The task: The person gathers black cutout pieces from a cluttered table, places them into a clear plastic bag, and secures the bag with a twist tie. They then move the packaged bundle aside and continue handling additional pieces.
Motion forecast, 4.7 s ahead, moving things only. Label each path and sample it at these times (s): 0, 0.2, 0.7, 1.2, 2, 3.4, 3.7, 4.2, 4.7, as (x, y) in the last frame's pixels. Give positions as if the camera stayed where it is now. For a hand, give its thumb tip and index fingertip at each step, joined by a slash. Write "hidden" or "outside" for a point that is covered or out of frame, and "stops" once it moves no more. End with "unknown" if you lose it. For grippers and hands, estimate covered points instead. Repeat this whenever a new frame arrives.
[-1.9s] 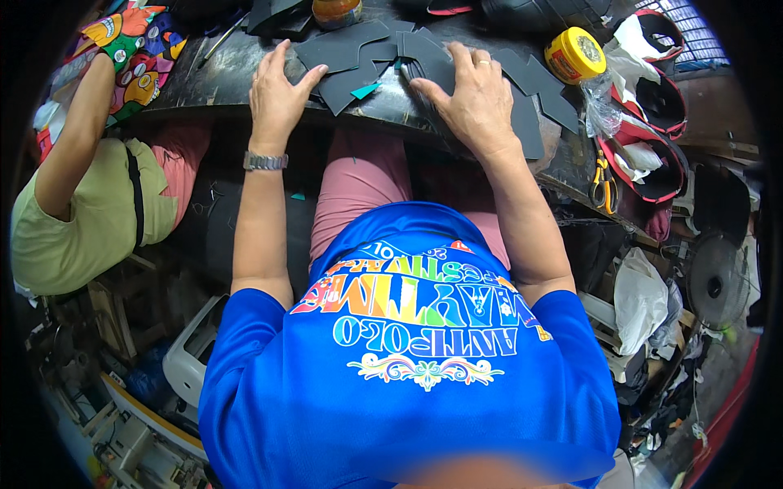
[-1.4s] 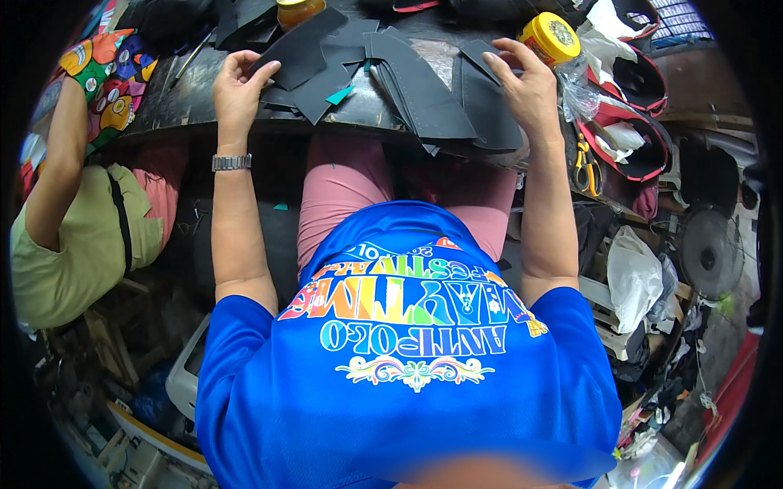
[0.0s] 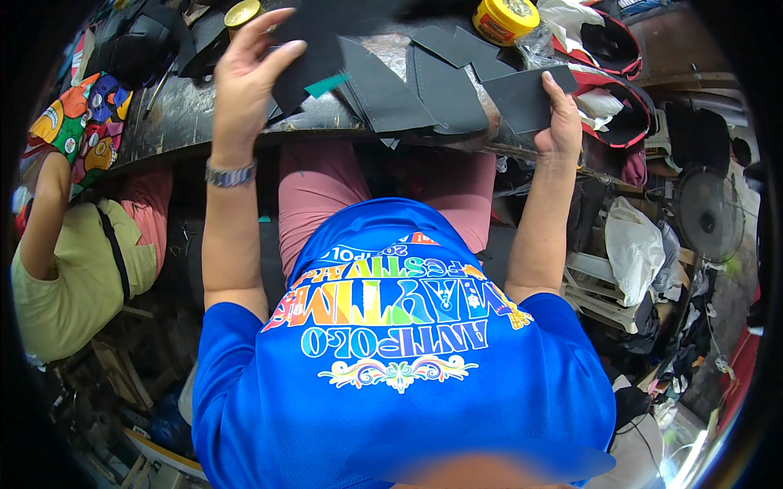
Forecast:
bunch of L-shaped black cutouts: (526, 98) (522, 125) (450, 173) (459, 192) (382, 145) (392, 146) (405, 167) (435, 146) (374, 158)
few notched black cutouts: (312, 43) (428, 51) (488, 46) (470, 47) stops
L-shaped black cutout: hidden (261, 85) (261, 85) (261, 85) (249, 67) hidden hidden hidden hidden
pair of L-shaped black cutouts: hidden hidden (289, 70) (289, 70) (289, 70) (263, 77) (311, 104) (277, 88) (314, 102)
left hand: (298, 50)/(288, 16) (388, 44)/(392, 16) (433, 44)/(435, 20) (440, 27)/outside (240, 80)/(228, 77) (265, 97)/(238, 83) (274, 120)/(270, 95) (287, 96)/(277, 74) (277, 126)/(350, 99)
right hand: (545, 75)/(541, 71) (537, 96)/(522, 90) (446, 166)/(436, 155) (457, 193)/(449, 180) (427, 107)/(422, 93) (438, 117)/(439, 103) (430, 121)/(429, 107) (460, 100)/(470, 91) (419, 119)/(427, 116)

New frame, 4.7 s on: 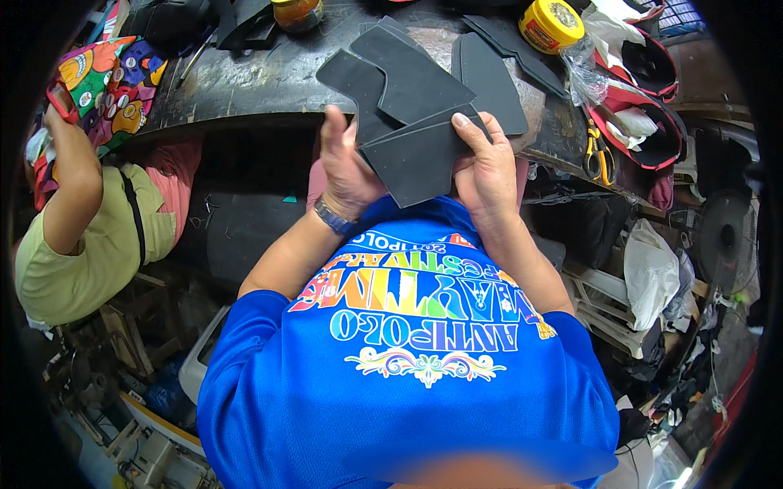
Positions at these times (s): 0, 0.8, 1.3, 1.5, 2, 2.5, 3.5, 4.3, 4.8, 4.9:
stack of curved black cutouts: (429, 79) (429, 79) (429, 79) (429, 79) (429, 79) (429, 79) (429, 79) (440, 86) (448, 83) (450, 82)
bunch of L-shaped black cutouts: (416, 149) (405, 195) (511, 129) (489, 132) (442, 137) (427, 104) (410, 78) (446, 78) (438, 77) (439, 76)
pair of L-shaped black cutouts: (357, 88) (355, 167) (396, 120) (422, 126) (406, 151) hidden hidden hidden hidden hidden
left hand: (319, 106)/(394, 89) (368, 147)/(385, 137) (400, 83)/(419, 81) (438, 94)/(447, 90) (404, 57)/(456, 84) (407, 57)/(416, 47) (403, 79)/(395, 54) (434, 76)/(429, 57) (432, 105)/(399, 65) (436, 115)/(399, 64)
right hand: (461, 117)/(469, 115) (423, 185)/(421, 154) (526, 117)/(520, 82) (492, 124)/(486, 79) (442, 128)/(446, 78) (447, 108)/(462, 56) (421, 80)/(435, 43) (482, 89)/(483, 64) (454, 99)/(467, 72) (454, 99)/(466, 71)

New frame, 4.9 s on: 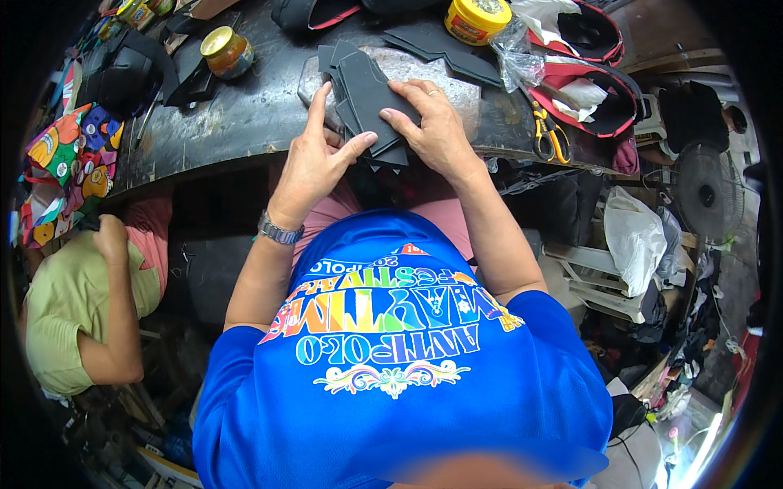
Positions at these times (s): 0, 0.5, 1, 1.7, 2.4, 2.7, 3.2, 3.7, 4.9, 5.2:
clear plastic bag with black pieces: (517, 59) (517, 59) (517, 59) (517, 59) (517, 59) (517, 59) (517, 59) (553, 24) (512, 117) (450, 129)
stack of curved black cutouts: (360, 105) (357, 111) (331, 132) (324, 110) (390, 108) (401, 102) (384, 87) (374, 95) stops
bunch of L-shaped black cutouts: (368, 95) (369, 100) (338, 126) (330, 104) hidden hidden hidden hidden hidden hidden
few notched black cutouts: (443, 51) (443, 51) (443, 51) (407, 52) (449, 77) (441, 70) hidden hidden hidden hidden
left hand: (370, 135)/(330, 92) (353, 133)/(322, 98) (332, 153)/(309, 116) (306, 126)/(315, 106) (370, 126)/(380, 93) (391, 124)/(383, 84) (376, 93)/(372, 79) (367, 95)/(337, 71) (471, 98)/(483, 91) (436, 129)/(456, 119)
right hand: (387, 114)/(395, 84) (389, 112)/(399, 74) (421, 102)/(418, 63) (478, 67)/(454, 45) (450, 87)/(476, 55) (405, 121)/(443, 74) (442, 85)/(469, 52) (576, 20)/(570, 17) (559, 87)/(554, 68) (453, 150)/(462, 124)

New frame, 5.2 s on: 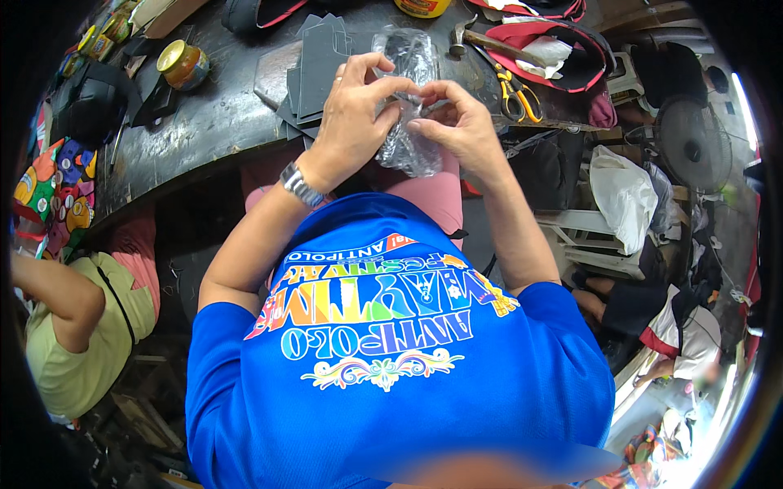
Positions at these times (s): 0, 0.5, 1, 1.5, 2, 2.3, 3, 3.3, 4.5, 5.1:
clear plastic bag with black pieces: (407, 100) (416, 95) (413, 98) (432, 87) (445, 109) (439, 111) (436, 124) (429, 131) (411, 154) (407, 136)
left hand: (394, 103)/(412, 89) (395, 123)/(402, 110) (405, 130)/(406, 123) (409, 108)/(410, 84) (420, 151)/(422, 91) (418, 150)/(423, 101) (415, 170)/(429, 129) (403, 181)/(420, 137) (401, 139)/(417, 140) (430, 156)/(440, 116)
right hand: (414, 121)/(420, 94) (430, 99)/(436, 71) (436, 115)/(441, 75) (435, 100)/(431, 75) (461, 70)/(454, 64) (470, 67)/(461, 62) (457, 91)/(448, 80) (453, 100)/(445, 72) (420, 113)/(412, 87) (416, 106)/(392, 92)

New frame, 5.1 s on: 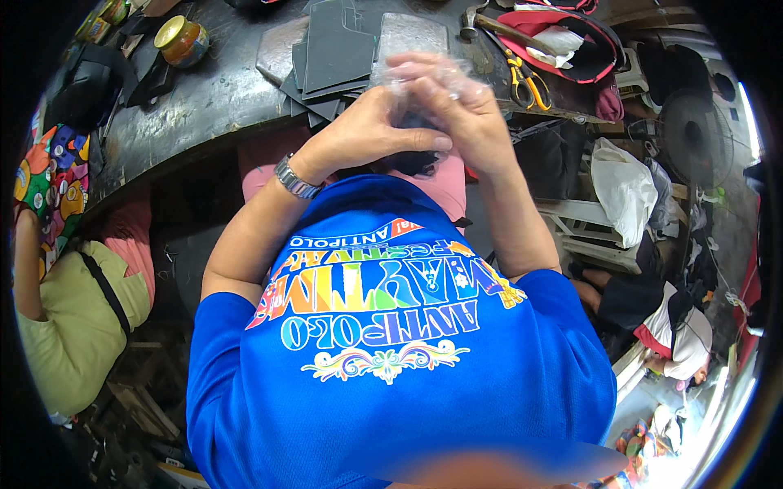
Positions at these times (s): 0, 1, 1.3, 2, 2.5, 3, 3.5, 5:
clear plastic bag with black pieces: (418, 116) (411, 134) (403, 125) (427, 128) (440, 75) (504, 39) (546, 17) (617, 60)
left hand: (440, 139)/(451, 98) (415, 136)/(417, 129) (405, 125)/(411, 128) (441, 99)/(446, 107) (457, 79)/(457, 65) (470, 94)/(460, 77) (493, 44)/(496, 34) (454, 83)/(460, 72)
right hand: (430, 86)/(404, 71) (445, 102)/(442, 93) (449, 118)/(449, 73) (473, 94)/(459, 93) (483, 88)/(466, 87) (580, 81)/(566, 73) (578, 30)/(559, 10) (619, 80)/(592, 33)

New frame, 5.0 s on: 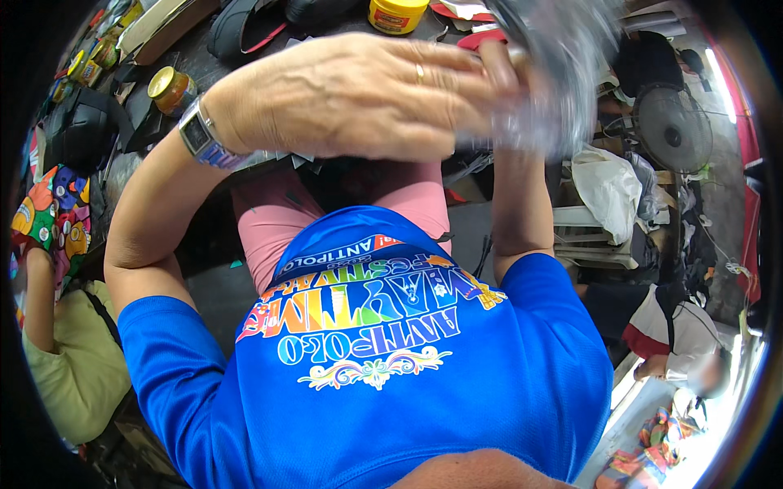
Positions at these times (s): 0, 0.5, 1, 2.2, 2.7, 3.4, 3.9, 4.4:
clear plastic bag with black pieces: (557, 73) (386, 108) (366, 216) (364, 223) (364, 201) (355, 206) (356, 192) (353, 184)
left hand: (405, 126)/(408, 116) (367, 119)/(365, 113) (361, 274)/(353, 262) (362, 227)/(378, 230) (354, 220)/(359, 221) (352, 209)/(347, 208) (350, 200)/(361, 198) (349, 193)/(359, 191)
right hand: (561, 92)/(530, 52) (421, 144)/(422, 137) (375, 240)/(376, 230) (364, 209)/(363, 202) (364, 223)/(341, 189) (360, 209)/(363, 199) (366, 196)/(364, 184) (370, 190)/(366, 184)

